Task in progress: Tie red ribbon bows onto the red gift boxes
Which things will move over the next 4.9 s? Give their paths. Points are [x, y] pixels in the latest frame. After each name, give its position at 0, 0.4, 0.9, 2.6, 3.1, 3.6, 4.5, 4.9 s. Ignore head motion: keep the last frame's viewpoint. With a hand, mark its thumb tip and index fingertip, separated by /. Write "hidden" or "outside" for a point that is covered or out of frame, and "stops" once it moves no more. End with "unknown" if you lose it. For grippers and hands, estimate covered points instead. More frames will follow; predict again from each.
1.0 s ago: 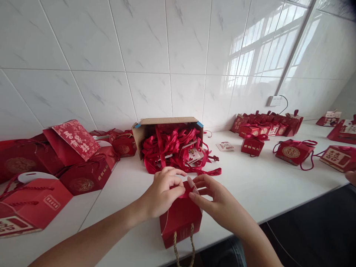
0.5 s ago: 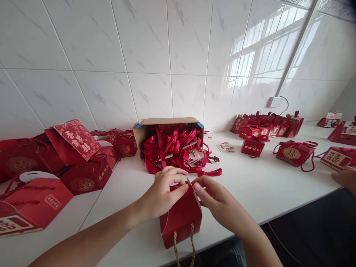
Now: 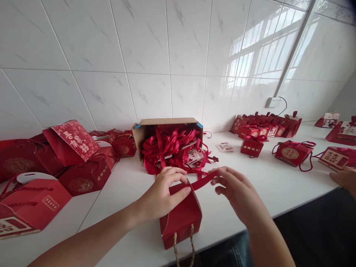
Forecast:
red gift box with gold rope handle: [181, 216] [196, 207] stops
red satin ribbon: [202, 180] [215, 181] [220, 192] [220, 183] [229, 162] [226, 167] [220, 157] [219, 158]
left hand: [190, 188]/[189, 188] [178, 170]/[178, 177] unknown
right hand: [218, 168]/[215, 175] [256, 163]/[257, 165] [264, 164]/[263, 164] [238, 162]/[231, 163] [235, 138]/[230, 151] [230, 141]/[222, 145] [226, 131]/[219, 129] [222, 133]/[215, 135]

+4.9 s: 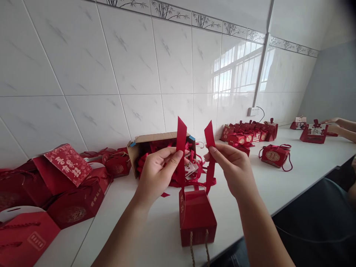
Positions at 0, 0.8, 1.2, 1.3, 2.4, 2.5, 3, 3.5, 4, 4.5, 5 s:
red satin ribbon: [211, 171] [198, 157] [202, 169] [202, 172] [202, 162] [200, 166] [196, 201] [200, 202] [195, 202] stops
left hand: [183, 151]/[188, 155] [200, 164]/[200, 174] [193, 167]/[193, 178] [192, 168]/[196, 176] [188, 172]/[187, 162] [179, 179]/[178, 166] [138, 229]/[128, 239] [184, 202]/[182, 193] [187, 203]/[178, 194] [188, 205]/[175, 209] [187, 205]/[179, 204]
right hand: [211, 149]/[206, 150] [203, 161]/[195, 164] [209, 161]/[198, 165] [209, 165]/[198, 172] [227, 157]/[218, 159] [228, 160]/[220, 165] [247, 200]/[242, 207] [218, 193]/[214, 187] [204, 194]/[210, 202] [206, 196]/[221, 207] [221, 191]/[216, 197]

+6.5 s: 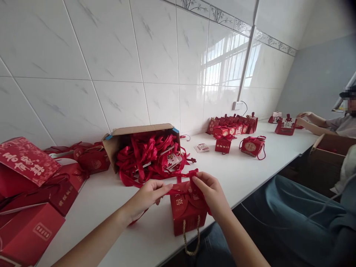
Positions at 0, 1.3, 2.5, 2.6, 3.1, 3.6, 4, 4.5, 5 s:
red gift box with gold rope handle: [188, 210] [186, 213] [186, 214] [185, 213] [183, 214] [181, 215] [184, 212] [185, 211] [186, 217]
red satin ribbon: [184, 190] [185, 180] [184, 186] [184, 186] [185, 184] [182, 187] [183, 185] [187, 189] [188, 194]
left hand: [175, 185]/[165, 197] [182, 188]/[181, 182] [184, 188]/[180, 189] [184, 188]/[181, 189] [182, 190]/[181, 190] [178, 187]/[181, 189] [180, 184]/[178, 180] [182, 191]/[185, 189] [182, 192]/[186, 190]
right hand: [192, 176]/[192, 182] [184, 186]/[178, 190] [187, 188]/[181, 185] [185, 194]/[180, 185] [189, 189]/[181, 188] [187, 195]/[185, 185] [188, 191]/[188, 190] [195, 185]/[192, 185] [198, 189]/[193, 187]

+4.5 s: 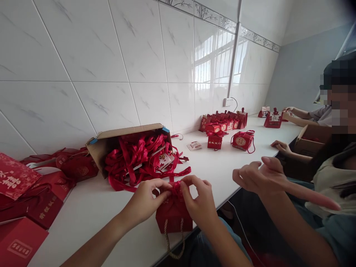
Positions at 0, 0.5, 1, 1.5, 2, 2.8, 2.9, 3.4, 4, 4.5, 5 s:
red gift box with gold rope handle: [174, 212] [176, 218] stops
red satin ribbon: [175, 189] [177, 195] [179, 197] [176, 196] [176, 198] [173, 201] [173, 201] [172, 201] [174, 199] [178, 203] [178, 202]
left hand: [171, 192]/[174, 190] [170, 193]/[175, 191] [171, 193]/[175, 194] [169, 193]/[176, 193] [169, 194]/[175, 196] [163, 195]/[166, 195] [167, 196]/[167, 198] [168, 187]/[165, 193] [175, 187]/[161, 196] [178, 197]/[168, 195] [180, 199]/[174, 200]
right hand: [183, 184]/[180, 185] [187, 189]/[182, 187] [185, 189]/[184, 192] [184, 192]/[173, 191] [186, 192]/[172, 193] [190, 193]/[174, 188] [189, 191]/[177, 189] [193, 199]/[169, 201] [188, 190]/[183, 184] [185, 191]/[185, 187] [187, 189]/[184, 187]

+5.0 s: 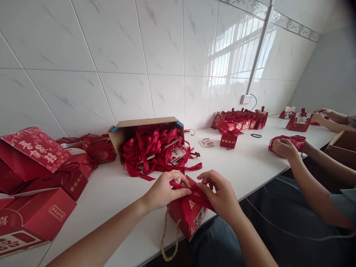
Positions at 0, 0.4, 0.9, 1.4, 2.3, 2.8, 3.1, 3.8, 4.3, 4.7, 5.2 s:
red gift box with gold rope handle: [187, 210] [188, 209] [188, 210] [183, 212] [192, 200] [193, 200] [194, 200] [230, 160] [264, 136] stops
red satin ribbon: [191, 194] [193, 193] [192, 194] [188, 194] [189, 181] [189, 181] [189, 180] [230, 150] [264, 129] stops
left hand: [193, 191]/[187, 191] [192, 192]/[172, 188] [191, 195]/[170, 188] [186, 196]/[171, 193] [187, 186]/[173, 195] [183, 187]/[170, 193] [180, 179]/[166, 189] [167, 166]/[159, 179] [168, 166]/[163, 177] [167, 173]/[169, 167] [184, 190]/[187, 192]
right hand: [200, 183]/[198, 181] [204, 180]/[201, 182] [206, 180]/[203, 184] [237, 167]/[239, 167] [195, 180]/[195, 184] [195, 181]/[194, 184] [198, 181]/[198, 175] [221, 173]/[253, 162] [223, 178]/[227, 171] [223, 180]/[227, 173] [193, 183]/[187, 198]

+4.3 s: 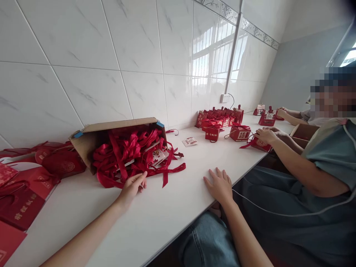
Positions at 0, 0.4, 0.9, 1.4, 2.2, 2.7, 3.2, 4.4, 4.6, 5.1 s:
red satin ribbon: hidden hidden [167, 196] [182, 202] [174, 234] [195, 213] [200, 210] [182, 207] [175, 194] [186, 195]
red gift box with rounded flaps: [9, 243] [9, 243] [9, 243] [9, 243] [9, 243] hidden hidden [161, 219] [157, 217] [160, 213]
left hand: [147, 173]/[142, 185] [148, 180]/[150, 173] [165, 197]/[168, 198] [176, 216]/[177, 218] outside unknown
right hand: [206, 177]/[210, 170] [206, 179]/[210, 172] [173, 189]/[168, 205] [195, 176]/[193, 177] [209, 179]/[208, 172] [206, 172]/[204, 172] [194, 181]/[191, 194] [181, 188]/[181, 191] [169, 184]/[166, 187] [192, 162]/[187, 171]

